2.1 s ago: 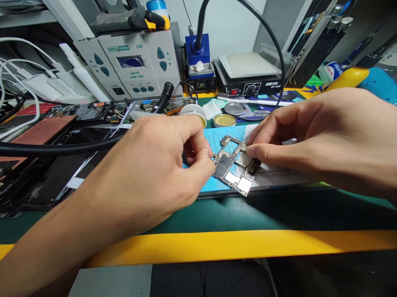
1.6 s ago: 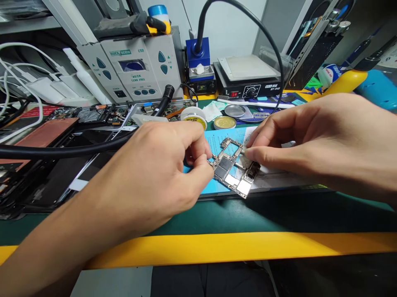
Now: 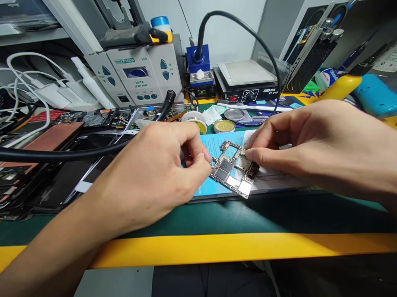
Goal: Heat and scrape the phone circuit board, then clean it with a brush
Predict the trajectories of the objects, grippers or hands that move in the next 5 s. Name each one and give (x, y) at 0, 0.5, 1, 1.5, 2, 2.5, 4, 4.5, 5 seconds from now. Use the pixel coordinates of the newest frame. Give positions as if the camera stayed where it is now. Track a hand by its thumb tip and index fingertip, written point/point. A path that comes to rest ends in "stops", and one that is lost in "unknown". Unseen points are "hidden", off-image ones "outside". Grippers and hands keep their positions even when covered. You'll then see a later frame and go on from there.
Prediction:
clear plastic wire spool: hidden hidden hidden hidden hidden hidden (130, 151) (130, 151) (146, 159)
left hand: (199, 157)/(202, 167) (201, 157)/(195, 170) (200, 162)/(202, 170) (200, 161)/(201, 170) (200, 156)/(193, 171) (197, 158)/(195, 170) (122, 101)/(147, 104) (43, 67)/(60, 65) (144, 166)/(151, 169)
right hand: (253, 154)/(256, 160) (250, 154)/(254, 159) (252, 154)/(257, 156) (250, 153)/(256, 156) (250, 152)/(255, 158) (250, 155)/(257, 164) (252, 131)/(264, 150) (251, 133)/(261, 151) (249, 146)/(258, 155)

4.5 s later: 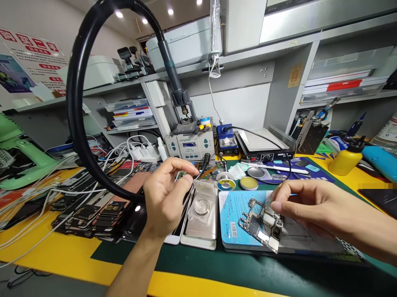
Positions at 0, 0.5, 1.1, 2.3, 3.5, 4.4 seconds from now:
clear plastic wire spool: (202, 206) (202, 208) (200, 206) (176, 198) (215, 152) (255, 146)
left hand: (187, 175)/(192, 175) (202, 213)/(203, 216) (202, 210)/(194, 201) (174, 205)/(172, 196) (222, 159)/(213, 146) (261, 158)/(244, 138)
right hand: (268, 202)/(280, 213) (268, 209)/(278, 216) (270, 215)/(280, 218) (288, 187)/(285, 199) (315, 144)/(314, 155) (320, 166)/(279, 149)

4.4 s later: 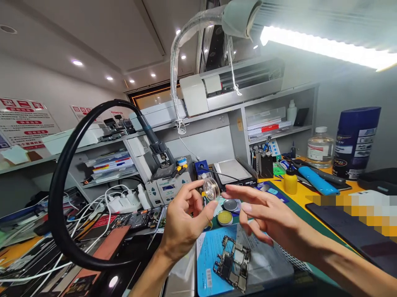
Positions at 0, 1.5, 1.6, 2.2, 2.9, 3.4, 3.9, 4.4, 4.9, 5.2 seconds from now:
clear plastic wire spool: (211, 190) (218, 201) (218, 201) (219, 207) (226, 228) (226, 227) (221, 215) (213, 209) (211, 207) (209, 208)
left hand: (214, 201)/(204, 183) (224, 208)/(213, 188) (221, 207)/(216, 190) (210, 202)/(226, 203) (224, 225)/(235, 223) (236, 237)/(231, 216) (229, 223)/(220, 204) (222, 212)/(211, 198) (218, 214)/(205, 197) (213, 215)/(206, 198)
right hand: (241, 206)/(226, 190) (231, 233)/(238, 244) (230, 232)/(237, 243) (229, 220)/(239, 232) (231, 209)/(245, 226) (232, 208)/(242, 220) (232, 213)/(237, 223) (231, 216)/(237, 229) (238, 216)/(252, 230) (242, 213)/(256, 225)

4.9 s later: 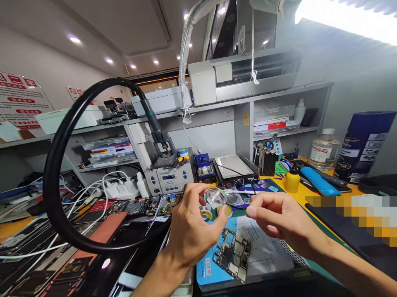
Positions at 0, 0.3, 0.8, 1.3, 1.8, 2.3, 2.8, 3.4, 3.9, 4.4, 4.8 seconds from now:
clear plastic wire spool: (215, 199) (213, 199) (218, 207) (225, 221) (223, 218) (221, 211) (222, 216) (219, 224) (209, 219) (222, 208) (229, 207)
left hand: (221, 206)/(209, 189) (216, 207)/(211, 190) (215, 214)/(217, 199) (225, 235)/(232, 209) (227, 233)/(226, 207) (234, 217)/(230, 217) (229, 216)/(228, 206) (231, 210)/(229, 216) (219, 202)/(216, 211) (238, 204)/(240, 217) (238, 201)/(239, 211)
right hand: (244, 210)/(256, 224) (249, 207)/(261, 220) (258, 198)/(270, 211) (264, 189)/(282, 204) (262, 187)/(283, 202) (265, 183)/(283, 198) (265, 183)/(284, 198) (261, 184)/(282, 200) (257, 191)/(282, 204) (257, 192)/(256, 201) (280, 160)/(278, 168)

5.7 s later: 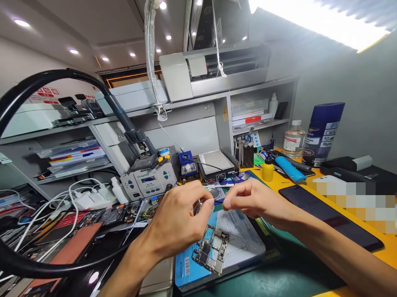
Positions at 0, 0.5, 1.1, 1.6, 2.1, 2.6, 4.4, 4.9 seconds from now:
clear plastic wire spool: (198, 207) (185, 206) (181, 207) (171, 207) (156, 205) (135, 203) (154, 220) (166, 215)
left hand: (211, 199)/(212, 209) (201, 198)/(202, 210) (190, 196)/(191, 208) (182, 195)/(183, 207) (166, 193)/(167, 204) (142, 189)/(145, 194) (159, 205)/(166, 201) (170, 198)/(172, 205)
right hand: (224, 205)/(228, 212) (226, 206)/(230, 212) (226, 199)/(230, 207) (227, 194)/(234, 199) (233, 187)/(240, 191) (240, 175)/(248, 178) (163, 179)/(166, 171) unknown

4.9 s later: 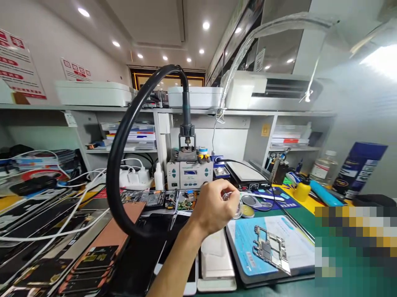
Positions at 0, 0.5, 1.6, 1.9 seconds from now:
clear plastic wire spool: (234, 205) (242, 207) (244, 213) (243, 212)
left hand: (242, 191)/(238, 198) (251, 198)/(251, 210) (255, 205)/(254, 217) (256, 205)/(256, 216)

